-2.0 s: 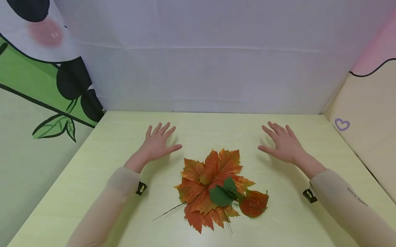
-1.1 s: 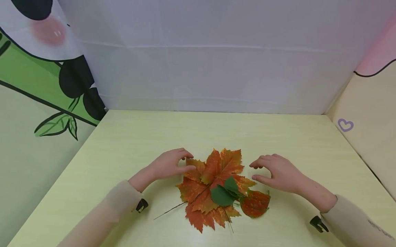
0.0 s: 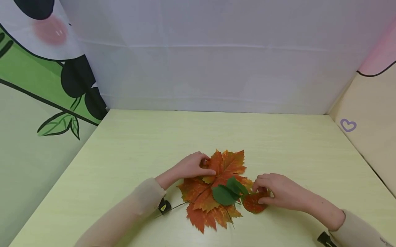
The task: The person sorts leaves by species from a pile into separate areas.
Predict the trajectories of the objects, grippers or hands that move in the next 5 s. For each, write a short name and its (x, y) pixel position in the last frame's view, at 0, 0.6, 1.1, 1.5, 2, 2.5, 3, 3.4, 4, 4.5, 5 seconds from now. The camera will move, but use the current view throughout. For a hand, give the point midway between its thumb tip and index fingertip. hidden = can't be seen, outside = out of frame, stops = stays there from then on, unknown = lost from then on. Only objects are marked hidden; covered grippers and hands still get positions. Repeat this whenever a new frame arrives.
small orange leaf: (254, 202) (255, 201) (256, 204) (261, 199) (263, 185) (269, 168) (277, 153) (282, 145) (291, 138) (296, 135) (300, 131)
right hand: (250, 198) (250, 195) (249, 196) (250, 192) (254, 177) (262, 161) (270, 146) (275, 139) (286, 131) (293, 128) (297, 126)

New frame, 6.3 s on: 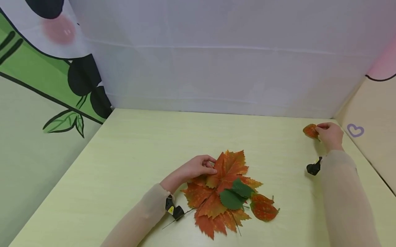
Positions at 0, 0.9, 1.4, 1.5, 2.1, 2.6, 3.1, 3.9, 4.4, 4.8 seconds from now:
small orange leaf: (263, 207) (263, 207) (263, 207) (263, 207) (263, 207) (263, 207) (263, 207) (263, 209) (264, 200) (269, 186)
right hand: (309, 127) (305, 131) (290, 140) (286, 143) (269, 169) (257, 193) (252, 200) (254, 202) (258, 198) (263, 185)

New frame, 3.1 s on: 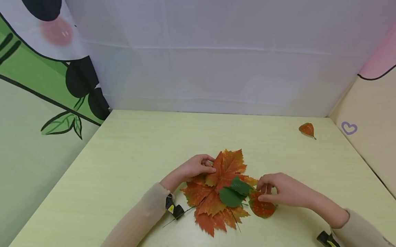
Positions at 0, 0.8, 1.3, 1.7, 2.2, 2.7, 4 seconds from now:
small orange leaf: (262, 204) (262, 203) (263, 195) (267, 181) (274, 168) (276, 160) (287, 139)
right hand: (251, 194) (253, 196) (257, 192) (262, 180) (269, 165) (271, 157) (283, 133)

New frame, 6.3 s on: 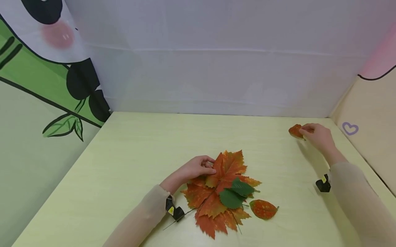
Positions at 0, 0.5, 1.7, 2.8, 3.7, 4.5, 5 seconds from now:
small orange leaf: (264, 209) (264, 209) (263, 209) (271, 197) (281, 155) (287, 137) (290, 136)
right hand: (294, 129) (276, 147) (257, 205) (270, 195) (278, 154) (282, 135) (287, 133)

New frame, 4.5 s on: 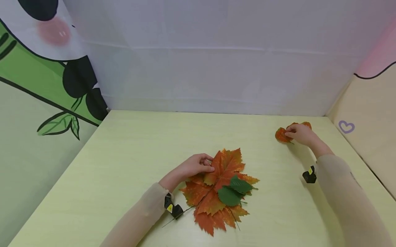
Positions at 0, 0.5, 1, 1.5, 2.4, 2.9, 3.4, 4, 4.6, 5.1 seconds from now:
green oval leaf: (241, 185) (241, 185) (241, 185) (241, 185) (241, 185) (241, 185) (238, 188) (238, 189) (242, 189) (261, 173)
right hand: (279, 134) (284, 132) (284, 130) (289, 133) (259, 163) (241, 182) (235, 188) (235, 190) (241, 189) (259, 174)

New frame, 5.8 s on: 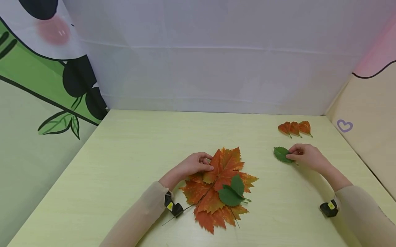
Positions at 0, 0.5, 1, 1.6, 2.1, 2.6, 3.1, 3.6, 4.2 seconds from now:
green oval leaf: (283, 154) (300, 147) (314, 144) (316, 147) stops
right hand: (280, 155) (297, 147) (312, 143) (315, 146) (310, 147) (279, 152) (259, 164) (241, 178) (231, 192)

